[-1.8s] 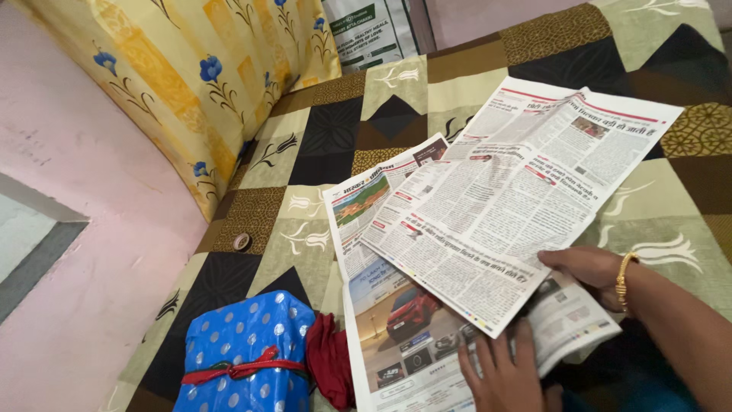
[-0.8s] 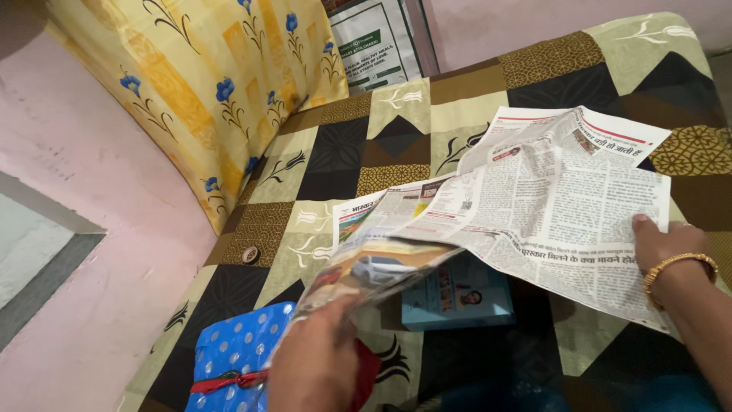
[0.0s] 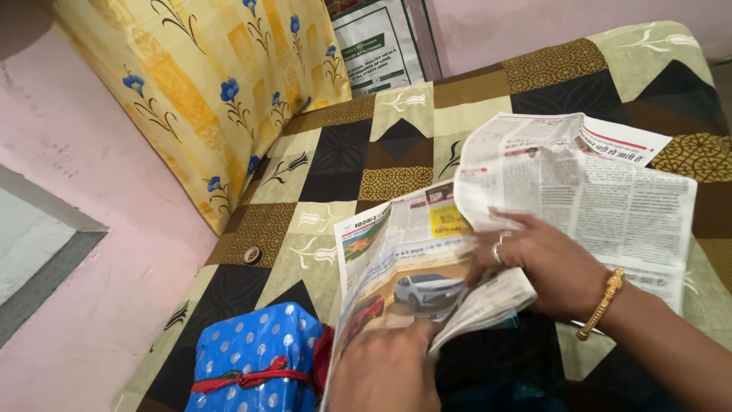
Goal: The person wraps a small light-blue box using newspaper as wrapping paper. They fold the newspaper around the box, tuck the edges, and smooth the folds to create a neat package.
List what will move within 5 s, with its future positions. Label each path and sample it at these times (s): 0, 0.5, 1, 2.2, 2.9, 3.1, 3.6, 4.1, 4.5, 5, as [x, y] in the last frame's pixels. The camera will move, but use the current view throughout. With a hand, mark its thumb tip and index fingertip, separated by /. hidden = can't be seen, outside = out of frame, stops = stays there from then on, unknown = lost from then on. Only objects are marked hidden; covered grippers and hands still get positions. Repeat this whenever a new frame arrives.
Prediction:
newspaper sheet with car and stove ads: [417, 280] [448, 301] [433, 283] [468, 267] [459, 294] [467, 291] [462, 288] [435, 263] [441, 258] [390, 267]
left hand: [427, 367]/[427, 347] [402, 241]/[402, 266] [458, 280]/[457, 310] [383, 358]/[384, 358] [371, 354]/[355, 340] [435, 374]/[406, 324] [427, 368]/[415, 317] [439, 322]/[427, 284] [506, 348]/[443, 284] [402, 317]/[383, 276]
right hand: [486, 302]/[458, 284] [534, 316]/[526, 317] [543, 320]/[537, 313] [540, 220]/[558, 212] [492, 350]/[473, 252] [506, 406]/[458, 314] [481, 339]/[441, 308] [459, 282]/[442, 236] [506, 239]/[497, 201] [439, 277]/[435, 247]

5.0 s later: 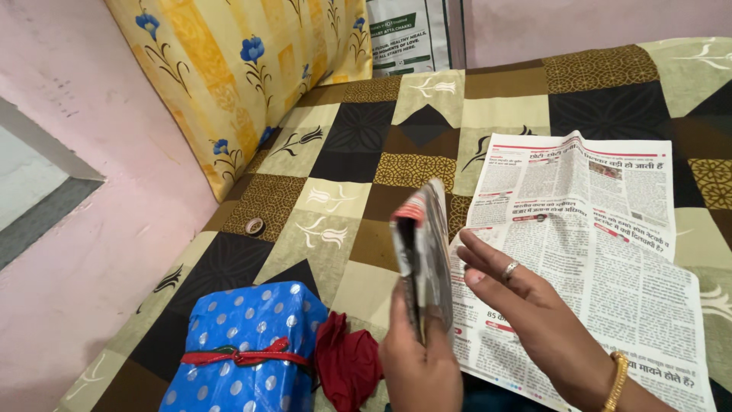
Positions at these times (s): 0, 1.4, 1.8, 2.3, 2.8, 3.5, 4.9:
newspaper sheet with car and stove ads: [423, 257] [345, 233] stops
newspaper sheet with Hindi text and scooter ad: [578, 263] [567, 265] [571, 247] [560, 249] [558, 249] [550, 268] [505, 266]
small light-blue box: hidden [431, 277] [431, 277] [464, 294] [447, 303] [425, 299] [425, 299]
left hand: [430, 312]/[413, 266] [443, 311]/[443, 322] [414, 301]/[427, 318] [439, 312]/[445, 318] [415, 294]/[396, 286] [465, 299]/[477, 300] [401, 281]/[404, 287]
right hand: [476, 274]/[468, 242] [499, 369]/[495, 313] [530, 280]/[546, 299] [497, 296]/[515, 309] [493, 310]/[509, 321] [499, 328]/[490, 319] [657, 243]/[665, 238]

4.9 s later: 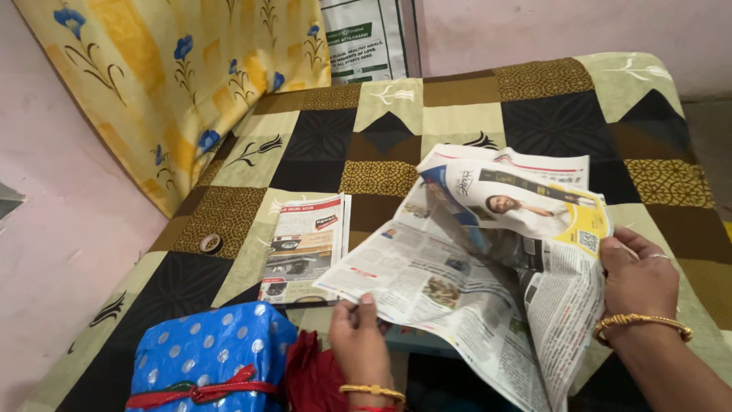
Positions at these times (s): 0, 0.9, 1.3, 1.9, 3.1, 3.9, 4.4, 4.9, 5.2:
newspaper sheet with Hindi text and scooter ad: [469, 269] [432, 258] [415, 259] [404, 261] [402, 267] [400, 266] [400, 263] [406, 271] [403, 257]
newspaper sheet with blue and yellow ads: [532, 223] [583, 237] [573, 251] [558, 273] [551, 280] [557, 273] [551, 274] [555, 277] [549, 270]
left hand: [365, 293]/[369, 298] [299, 293]/[290, 280] [320, 302]/[310, 289] [305, 327]/[246, 331] [443, 356]/[449, 332] [458, 331]/[430, 330] [440, 336]/[436, 341] [484, 354]/[463, 361] [459, 346]/[438, 346]
right hand: [608, 239]/[614, 234] [728, 206]/[713, 202] unknown

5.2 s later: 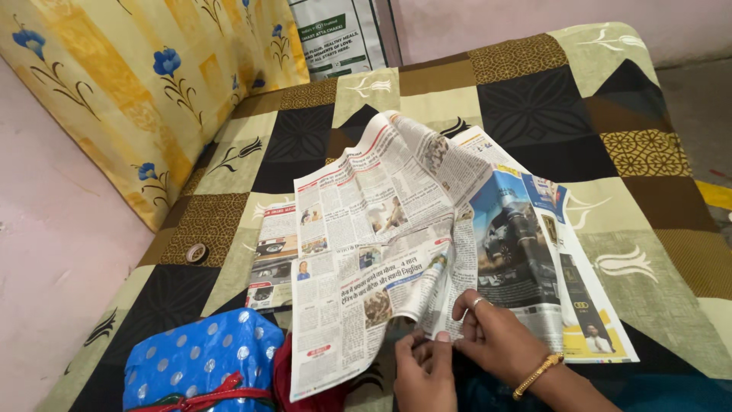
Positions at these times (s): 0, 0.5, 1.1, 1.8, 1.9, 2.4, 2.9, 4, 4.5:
newspaper sheet with Hindi text and scooter ad: [377, 252] [372, 245] [364, 249] [371, 260] [371, 264] [321, 259] [382, 247] stops
newspaper sheet with blue and yellow ads: [526, 252] [523, 253] [518, 251] [516, 232] [524, 223] [440, 232] [431, 243] [600, 128] [573, 164]
left hand: [444, 335]/[424, 336] [454, 332]/[443, 316] [429, 332]/[435, 326] [457, 352]/[461, 349] [471, 342]/[479, 346] [343, 224]/[394, 232] [376, 187]/[377, 163] [582, 167]/[613, 113] [534, 244]/[529, 202]
right hand: [458, 344]/[459, 317] [456, 345]/[449, 312] [462, 337]/[452, 296] [562, 197]/[573, 165] [572, 189]/[584, 159] [421, 356]/[413, 351] [461, 298]/[450, 274] [668, 110]/[668, 95] [618, 205]/[589, 177]

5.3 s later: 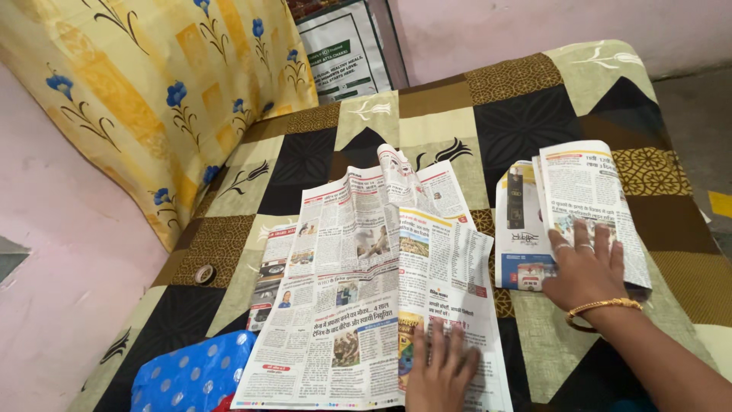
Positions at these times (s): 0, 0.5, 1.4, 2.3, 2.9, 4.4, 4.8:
newspaper sheet with Hindi text and scooter ad: [372, 292] [365, 284] [325, 291] [299, 301] [315, 295] [394, 326] [399, 320]
newspaper sheet with blue and yellow ads: [570, 220] [558, 229] [534, 236] stops
left hand: [473, 378]/[477, 343] [418, 324]/[422, 295] [272, 352]/[294, 325] [451, 374]/[427, 345] [450, 366]/[446, 363] outside outside
right hand: [548, 282]/[554, 230] [511, 238]/[517, 196] [434, 294]/[448, 288] [419, 326]/[415, 341] [430, 302]/[416, 324] [507, 275]/[500, 282] [508, 278]/[509, 275]

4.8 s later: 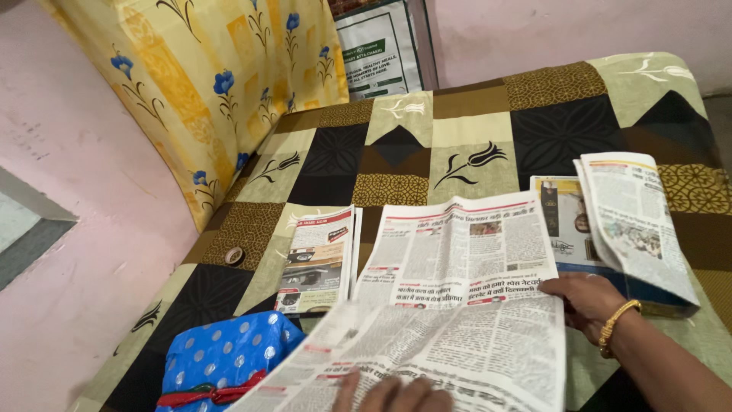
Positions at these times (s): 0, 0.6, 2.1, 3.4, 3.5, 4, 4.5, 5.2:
newspaper sheet with Hindi text and scooter ad: [446, 309] [432, 285] [433, 290] [440, 263] [448, 255] [424, 287] [515, 335] [537, 323]
left hand: outside/[436, 403] [391, 275]/[410, 254] [455, 396]/[448, 341] [510, 277]/[501, 279] [516, 272]/[504, 273] [521, 238]/[515, 201] [575, 217]/[551, 213] [637, 199]/[581, 211]
right hand: [543, 283]/[542, 282] [521, 319]/[495, 304] [535, 374]/[549, 376] [545, 262]/[547, 241] [534, 249]/[539, 230] [553, 238]/[551, 217] [593, 214]/[587, 196] [640, 200]/[636, 197]

